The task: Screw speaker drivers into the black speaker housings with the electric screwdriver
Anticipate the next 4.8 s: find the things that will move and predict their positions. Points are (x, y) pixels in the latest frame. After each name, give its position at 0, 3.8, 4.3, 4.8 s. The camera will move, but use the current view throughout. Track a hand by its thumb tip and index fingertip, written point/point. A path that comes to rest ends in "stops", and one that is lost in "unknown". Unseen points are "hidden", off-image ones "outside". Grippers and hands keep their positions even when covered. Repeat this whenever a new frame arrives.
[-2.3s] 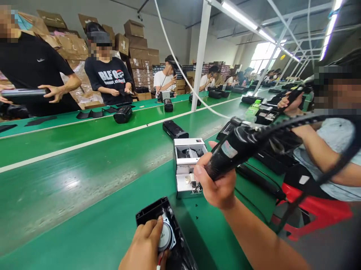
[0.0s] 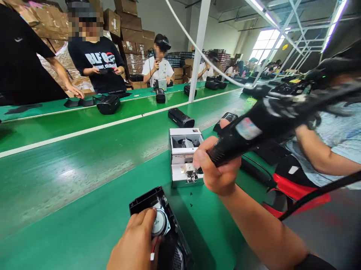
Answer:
black electric screwdriver: (243, 135) (256, 193) (263, 198) (268, 198)
open black speaker housing: (161, 236) (170, 257) (170, 257) (168, 247)
right hand: (200, 149)/(210, 143) (230, 199)/(235, 180) (227, 208)/(234, 187) (227, 205)/(235, 186)

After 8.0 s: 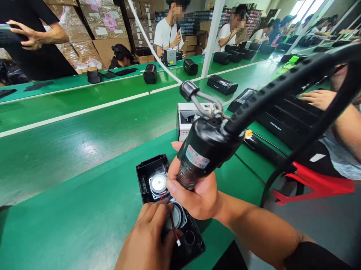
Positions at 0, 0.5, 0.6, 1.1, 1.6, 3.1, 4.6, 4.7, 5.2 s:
black electric screwdriver: (200, 154) (203, 155) (204, 155) (208, 156) (212, 156) hidden (203, 151) (199, 158) (229, 138)
left hand: (167, 227)/(175, 212) (168, 228)/(175, 215) (168, 227)/(175, 214) (168, 229)/(177, 212) (169, 230)/(177, 212) (192, 146)/(199, 150) (174, 221)/(169, 200) (173, 221)/(169, 198) unknown
right hand: (167, 188)/(173, 152) (167, 188)/(174, 164) (168, 189)/(180, 174) (169, 186)/(176, 157) (170, 186)/(176, 160) (302, 123)/outside (167, 184)/(178, 175) (165, 188)/(176, 172) unknown

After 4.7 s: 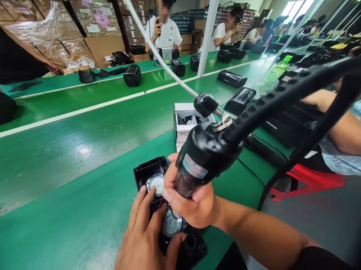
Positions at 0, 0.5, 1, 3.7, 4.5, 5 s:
black electric screwdriver: (197, 161) (228, 141) (273, 112) (239, 107) (289, 125) (220, 162)
open black speaker housing: (168, 211) (167, 209) (166, 207) (142, 228) (170, 236) (169, 242)
round speaker driver with red wire: (158, 186) (157, 185) (156, 184) hidden (177, 253) (176, 264)
round speaker driver with red wire: (171, 221) (171, 219) (170, 217) (142, 209) (161, 221) (160, 221)

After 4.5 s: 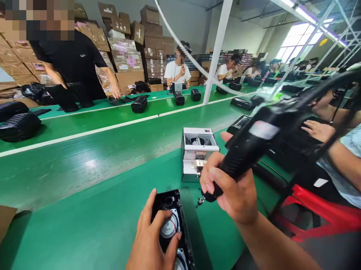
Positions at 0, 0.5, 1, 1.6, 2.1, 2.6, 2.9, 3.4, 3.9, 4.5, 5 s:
black electric screwdriver: (246, 150) (214, 173) (211, 176) (203, 177) (191, 177) (258, 140) (215, 139) (236, 182) (221, 179) (196, 180) (238, 138)
open black speaker housing: (175, 238) (175, 243) (175, 244) (176, 246) (176, 241) (172, 229) (175, 224) (176, 227) (176, 226) (174, 223) (170, 207)
round speaker driver with red wire: (179, 263) (178, 269) (179, 269) outside (181, 265) (179, 250) (177, 235) (177, 236) (177, 235) (176, 236) (172, 212)
round speaker driver with red wire: (168, 224) (168, 223) (169, 223) (170, 223) (172, 223) (170, 218) (167, 200) (166, 201) (167, 201) (166, 200) (164, 185)
left hand: (167, 226)/(169, 217) (172, 229)/(172, 220) (173, 229)/(173, 220) (174, 228)/(174, 219) (171, 229)/(170, 213) (169, 215)/(165, 204) (168, 203)/(164, 193) (167, 204)/(166, 193) (168, 204)/(166, 192) (168, 203)/(164, 193) (165, 192)/(156, 178)
right hand: (207, 170)/(218, 143) (180, 192)/(182, 180) (177, 196)/(178, 185) (172, 195)/(178, 189) (168, 196)/(176, 189) (211, 151)/(218, 145) (199, 158)/(208, 147) (190, 191)/(204, 168) (182, 194)/(188, 179) (175, 196)/(180, 189) (205, 154)/(216, 141)

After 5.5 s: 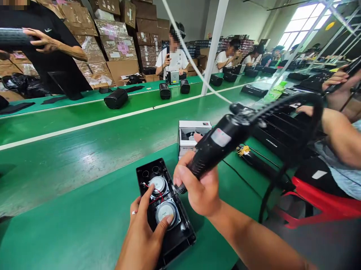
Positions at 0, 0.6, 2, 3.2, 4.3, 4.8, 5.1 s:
black electric screwdriver: (214, 146) (198, 151) (278, 154) (263, 174) (287, 191) (254, 203) (265, 208)
left hand: (165, 209)/(152, 186) (167, 211)/(153, 186) (164, 206)/(151, 183) (173, 227)/(182, 223) (178, 226)/(182, 226) (195, 249)/(171, 200) (172, 232)/(180, 216)
right hand: (179, 170)/(187, 157) (169, 173)/(180, 166) (210, 173)/(229, 144) (218, 186)/(232, 162) (232, 199)/(255, 168) (195, 210)/(212, 176) (215, 210)/(237, 169)

